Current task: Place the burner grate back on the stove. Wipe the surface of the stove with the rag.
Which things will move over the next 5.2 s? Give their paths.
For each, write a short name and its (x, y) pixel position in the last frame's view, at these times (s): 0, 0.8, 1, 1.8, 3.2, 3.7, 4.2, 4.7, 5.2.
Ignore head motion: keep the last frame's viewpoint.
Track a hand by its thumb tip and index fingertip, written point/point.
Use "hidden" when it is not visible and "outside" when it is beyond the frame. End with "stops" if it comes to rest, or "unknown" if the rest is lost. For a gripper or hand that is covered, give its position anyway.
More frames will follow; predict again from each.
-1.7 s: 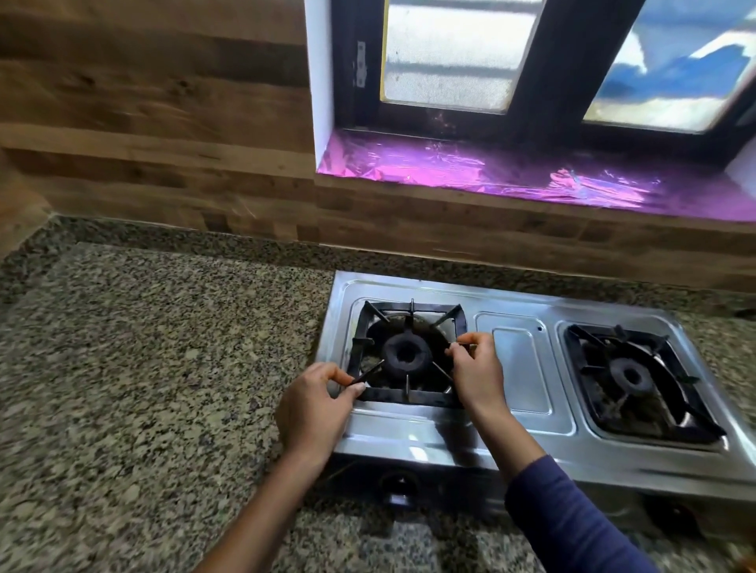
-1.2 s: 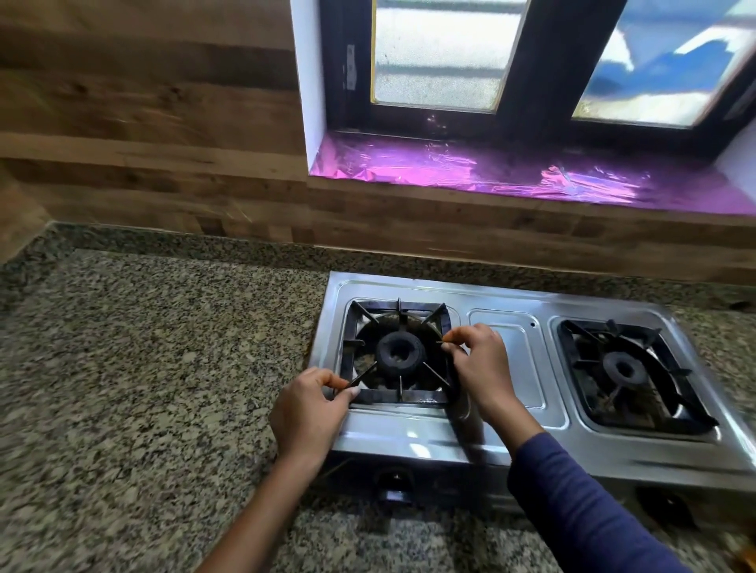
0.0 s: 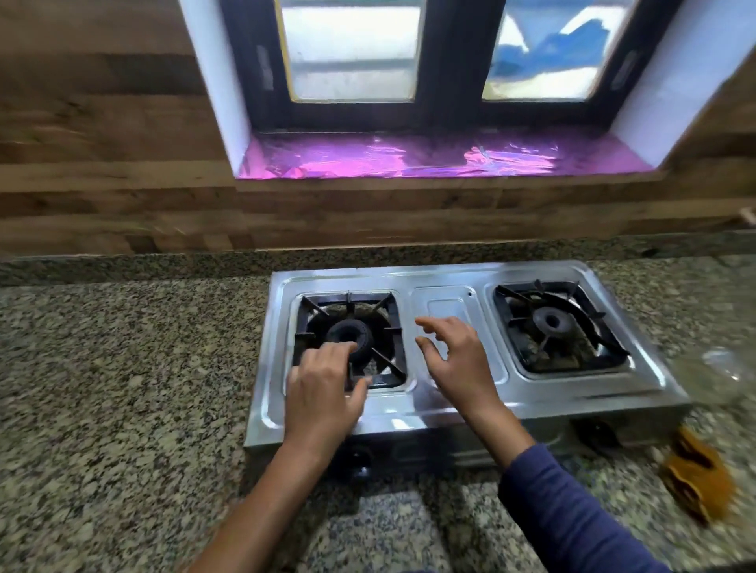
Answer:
orange rag: (698, 475) (715, 464) (705, 460) (541, 407) (357, 422) (425, 403) (439, 336) (445, 365) (442, 407)
left hand: (371, 379)/(355, 348) (613, 554)/(611, 519) (615, 548)/(621, 510) (424, 390)/(422, 365) (297, 346)/(303, 372) (353, 365)/(338, 348) (384, 379)/(379, 337) stops
right hand: (421, 341)/(416, 322) (712, 456)/(737, 462) (696, 459)/(710, 457) (524, 402)/(514, 370) (356, 436)/(344, 409) (412, 417)/(408, 389) (407, 331)/(404, 301) (417, 361)/(411, 331) (423, 426)/(404, 383)

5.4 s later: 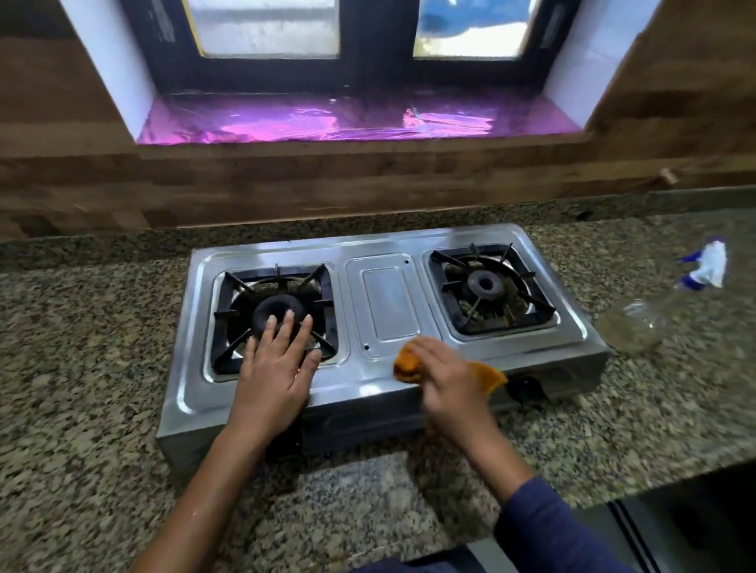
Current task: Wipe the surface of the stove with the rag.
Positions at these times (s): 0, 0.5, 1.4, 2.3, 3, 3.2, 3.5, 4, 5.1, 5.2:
orange rag: (444, 371) (487, 365) (513, 250) (533, 280) (613, 335) (576, 317) (575, 353) (542, 290) (634, 332) (642, 327)
left hand: (319, 350)/(308, 316) (472, 324)/(444, 293) (537, 316)/(519, 282) (534, 315)/(518, 283) (539, 318)/(519, 284) (539, 317)/(518, 283) (538, 318)/(517, 282) (542, 318)/(520, 282) (638, 307)/(627, 312) (640, 303)/(631, 312)
right hand: (433, 383)/(412, 348) (446, 377)/(423, 345) (521, 252)/(509, 232) (535, 267)/(520, 248) (611, 340)/(583, 324) (589, 323)/(571, 305) (598, 370)/(566, 347) (548, 281)/(538, 254) (636, 301)/(630, 295) (651, 295)/(644, 291)

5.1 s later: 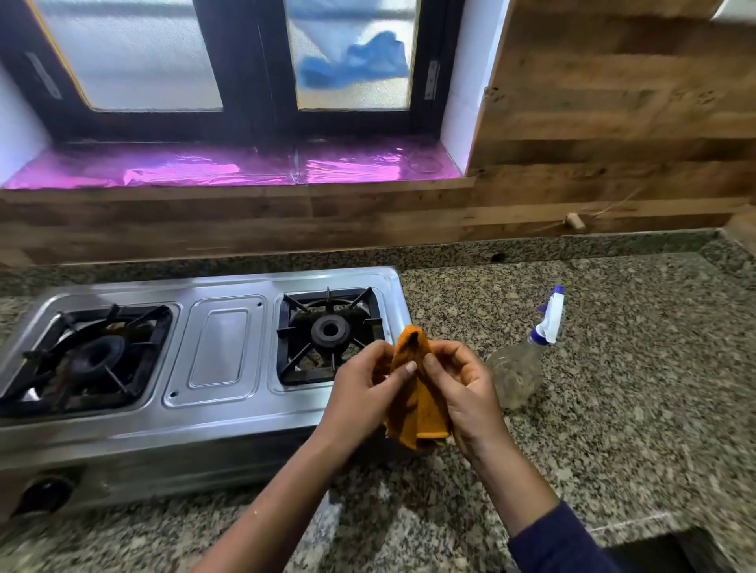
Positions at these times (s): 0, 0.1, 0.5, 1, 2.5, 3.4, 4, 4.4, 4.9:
orange rag: (416, 392) (417, 388) (428, 392) (432, 415) (416, 377) (411, 405) (404, 410) (385, 407) (324, 400)
left hand: (416, 365)/(408, 369) (412, 360)/(403, 370) (403, 348)/(400, 352) (438, 432)/(417, 426) (396, 373)/(396, 354) (391, 434)/(399, 387) (385, 407)/(372, 395) (328, 377)/(328, 361) (298, 342)/(318, 361)
right hand: (425, 358)/(426, 350) (434, 352)/(432, 346) (438, 353)/(437, 337) (453, 369)/(434, 361) (440, 372)/(444, 353) (414, 428)/(410, 374) (438, 388)/(433, 387) (386, 426)/(378, 387) (295, 439)/(290, 410)

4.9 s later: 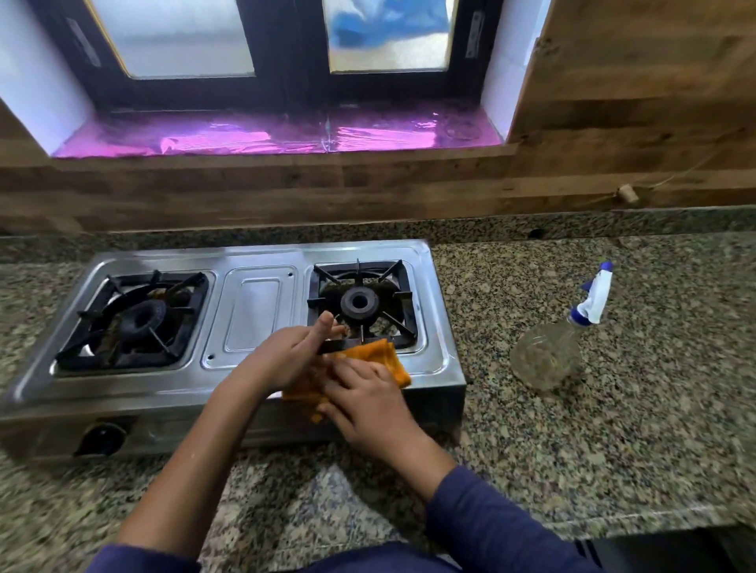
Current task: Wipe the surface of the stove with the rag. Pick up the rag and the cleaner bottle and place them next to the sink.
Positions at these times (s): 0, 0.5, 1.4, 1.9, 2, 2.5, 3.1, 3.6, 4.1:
orange rag: (352, 370) (425, 315) (441, 370) (398, 406) (400, 409) (462, 469) (543, 441) (528, 385) outside
clear spray bottle with white and blue nozzle: (559, 340) (559, 340) (559, 340) (559, 340) (559, 340) (559, 340) (559, 340) (557, 340) outside
left hand: (329, 311)/(348, 332) (371, 364)/(362, 319) (368, 373)/(363, 324) (349, 368)/(360, 341) (345, 370)/(360, 342) (452, 456)/(461, 479) (545, 427)/(552, 422) (536, 381)/(533, 358) outside
right hand: (324, 406)/(319, 378) (422, 326)/(431, 299) (442, 392)/(443, 360) (396, 422)/(395, 403) (402, 430)/(402, 418) (476, 462)/(491, 461) (603, 397)/(616, 388) (558, 306)/(574, 297) outside

